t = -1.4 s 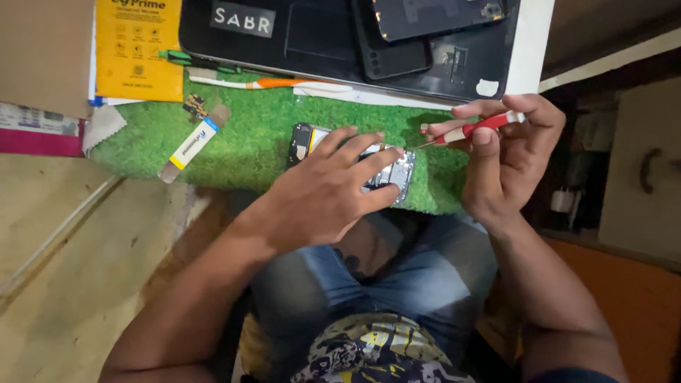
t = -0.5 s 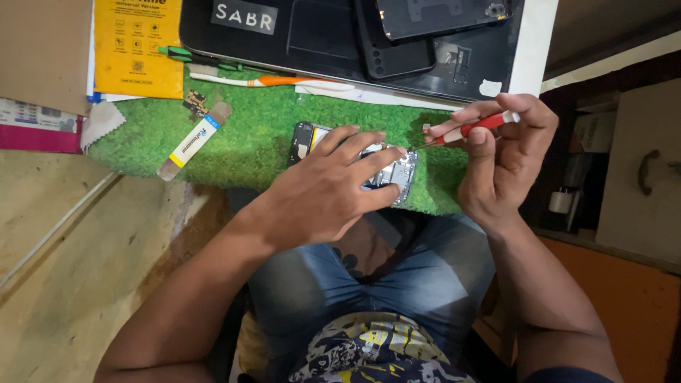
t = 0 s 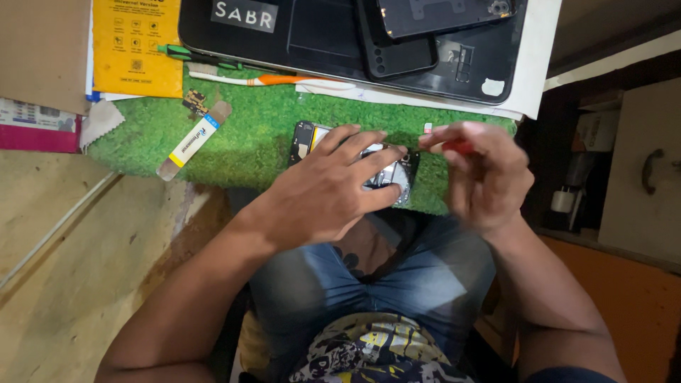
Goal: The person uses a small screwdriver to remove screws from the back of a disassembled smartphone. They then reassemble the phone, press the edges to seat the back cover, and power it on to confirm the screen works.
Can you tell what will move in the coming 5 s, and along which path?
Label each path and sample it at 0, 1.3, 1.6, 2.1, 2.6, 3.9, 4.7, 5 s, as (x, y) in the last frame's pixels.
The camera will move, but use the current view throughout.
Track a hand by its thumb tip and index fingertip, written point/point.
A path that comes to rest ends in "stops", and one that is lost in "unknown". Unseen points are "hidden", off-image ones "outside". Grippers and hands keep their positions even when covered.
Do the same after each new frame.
smartphone body: (355, 164) (354, 173) (354, 173) (353, 171) (352, 172) (300, 142) (352, 137) (356, 140)
blue phone back cover: (447, 9) (447, 9) (447, 9) (447, 9) (447, 9) (447, 9) outside outside
red and white screwdriver: (458, 147) (463, 134) (448, 136) (444, 132) (440, 137) (412, 143) (403, 144) (403, 144)
left hand: (368, 202)/(395, 189) (353, 211)/(367, 188) (352, 211)/(367, 188) (353, 210)/(369, 189) (357, 210)/(367, 129) (322, 189)/(299, 86) (381, 151)/(355, 91) (375, 148)/(348, 80)
right hand: (442, 150)/(468, 124) (433, 135)/(443, 106) (426, 145)/(441, 116) (426, 145)/(448, 106) (444, 152)/(448, 116) (421, 160)/(420, 133) (496, 12)/outside outside

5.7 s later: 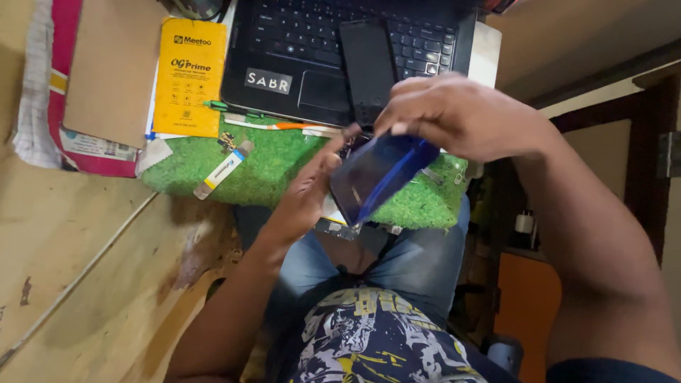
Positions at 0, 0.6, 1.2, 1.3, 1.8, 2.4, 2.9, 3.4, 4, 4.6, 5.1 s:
smartphone body: (338, 194) (348, 192) (357, 201) (363, 206) (395, 225) (401, 235) (412, 251) (417, 246) (411, 250) (413, 253) (410, 241)
blue phone back cover: (381, 176) (389, 203) (388, 243) (393, 248) (404, 277) (406, 279) (402, 251) (399, 238) (396, 239) (394, 235) (394, 226)
left hand: (331, 161)/(353, 135) (372, 213)/(364, 197) (369, 216)/(371, 214) (374, 222)/(374, 218) (409, 253)/(405, 243) (406, 270)/(407, 261) (407, 219)/(426, 225) (422, 208)/(442, 214) (426, 212)/(439, 219) (419, 206)/(424, 221) (418, 195)/(422, 210)
right hand: (393, 131)/(380, 134) (422, 187)/(399, 200) (414, 240)/(412, 191) (419, 227)/(417, 179) (442, 239)/(437, 232) (447, 260)/(449, 255) (461, 244)/(466, 229) (469, 252)/(475, 232) (463, 264)/(467, 246) (462, 263)/(461, 242) (450, 238)/(456, 229)

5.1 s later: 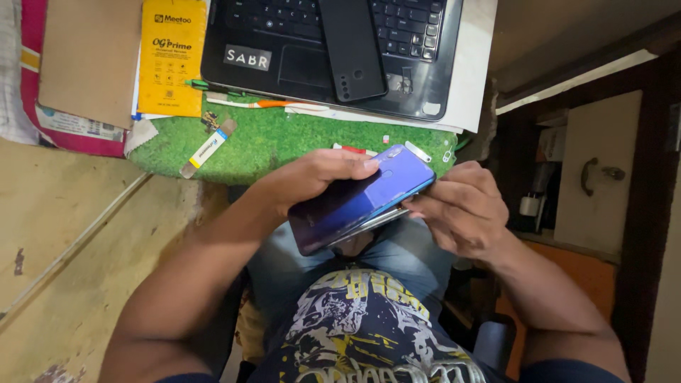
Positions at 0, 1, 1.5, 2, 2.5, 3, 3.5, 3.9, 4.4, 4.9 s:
smartphone body: (364, 211) (363, 215) (364, 217) (367, 216) (369, 216) (363, 162) (358, 155) (337, 150) (332, 152) (332, 160)
blue phone back cover: (361, 199) (361, 206) (363, 208) (364, 208) (366, 209) (366, 161) (364, 149) (354, 142) (337, 149) (344, 147)
left hand: (372, 163)/(383, 181) (369, 168)/(388, 182) (371, 171)/(386, 187) (375, 172)/(386, 192) (378, 173)/(391, 191) (357, 141)/(360, 117) (352, 167)/(338, 112) (340, 172)/(312, 110) (340, 181)/(309, 111) (333, 178)/(306, 110)
right hand: (404, 207)/(405, 196) (411, 222)/(413, 203) (411, 227)/(413, 206) (410, 219)/(412, 206) (412, 225)/(415, 209) (390, 202)/(409, 160) (365, 201)/(374, 141) (358, 197)/(363, 140) (353, 208)/(349, 152) (352, 205)/(356, 146)

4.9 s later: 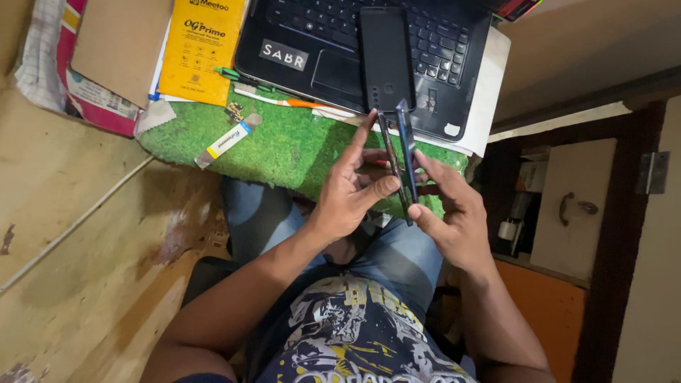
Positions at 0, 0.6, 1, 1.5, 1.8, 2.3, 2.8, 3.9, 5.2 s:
smartphone body: (394, 166) (392, 158) (392, 159) (392, 165) (405, 188) (401, 186) (400, 177) (405, 192) (421, 187)
blue phone back cover: (408, 155) (396, 156) (394, 159) (404, 164) hidden hidden hidden (403, 188) (424, 183)
left hand: (396, 184)/(370, 115) (396, 185)/(371, 115) (396, 185)/(372, 116) (403, 194)/(355, 122) (384, 167)/(394, 143) (376, 165)/(384, 151) (368, 150)/(374, 139) (407, 197)/(409, 181) (424, 203)/(438, 183)
right hand: (409, 211)/(419, 155) (401, 211)/(406, 157) (398, 212)/(399, 161) (397, 207)/(414, 174) (396, 234)/(402, 184) (396, 228)/(399, 185) (404, 220)/(431, 170) (430, 197)/(432, 184) (462, 200)/(456, 185)

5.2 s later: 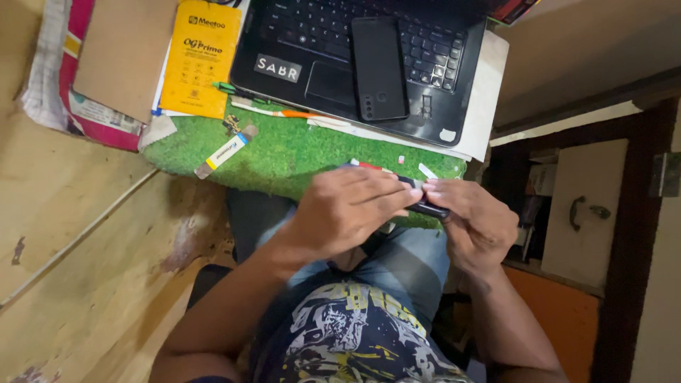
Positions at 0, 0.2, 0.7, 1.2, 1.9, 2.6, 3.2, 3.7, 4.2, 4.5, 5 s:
smartphone body: (399, 196) (406, 196) (415, 203) (424, 211) (416, 212) (419, 214) (413, 204) (415, 175) (349, 179) (340, 178) (320, 154)
blue phone back cover: (402, 191) (409, 192) (416, 198) (425, 206) (416, 206) (419, 208) (413, 202) hidden hidden hidden hidden
tiny SIM card: (401, 160) (401, 160) (401, 160) (401, 160) (401, 160) (401, 160) (401, 160) (401, 160) (401, 160) (417, 151) (446, 136)
left hand: (401, 212)/(413, 192) (394, 200)/(408, 190) (416, 224)/(429, 204) (409, 218)/(415, 203) (411, 213)/(410, 193) (400, 215)/(401, 198) (387, 215)/(391, 204) (392, 198)/(398, 175) (329, 211)/(345, 150) (332, 185)/(342, 149) (329, 173)/(314, 121)
right hand: (443, 208)/(435, 194) (445, 206)/(449, 186) (453, 216)/(461, 207) (452, 223)/(463, 207) (433, 217)/(443, 191) (457, 215)/(468, 198) (476, 207)/(482, 190) (460, 170)/(464, 142) (433, 158)/(426, 149) (407, 165)/(412, 155) (451, 121)/(462, 117)

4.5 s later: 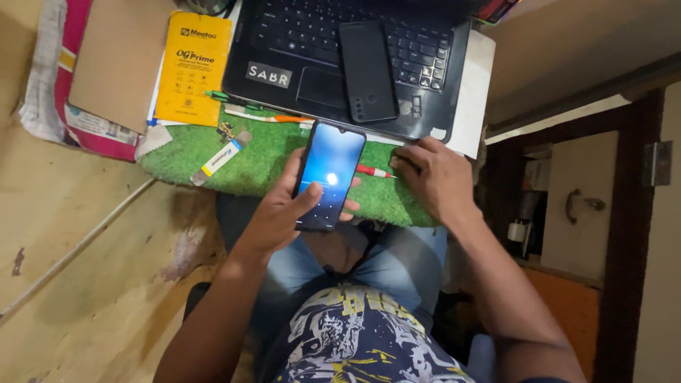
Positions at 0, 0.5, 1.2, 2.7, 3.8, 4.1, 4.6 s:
smartphone body: (328, 177) (307, 154) (330, 165) (385, 190) (412, 206) (415, 207) (418, 207)
black SIM tray: (416, 106) (416, 106) (416, 123) (433, 178) (450, 183) (451, 183) hidden
tiny SIM card: (410, 151) (432, 136) hidden hidden hidden hidden hidden
left hand: (319, 183)/(329, 149) (317, 173)/(301, 123) (339, 190)/(350, 138) (403, 223)/(415, 187) (430, 253)/(440, 203) (431, 253)/(440, 220) (426, 232)/(431, 210)
right hand: (395, 163)/(400, 153) (435, 117)/(445, 113) (421, 150)/(414, 132) (457, 182)/(460, 173) (457, 191)/(469, 183) (458, 191)/(471, 182) (441, 201)/(444, 198)

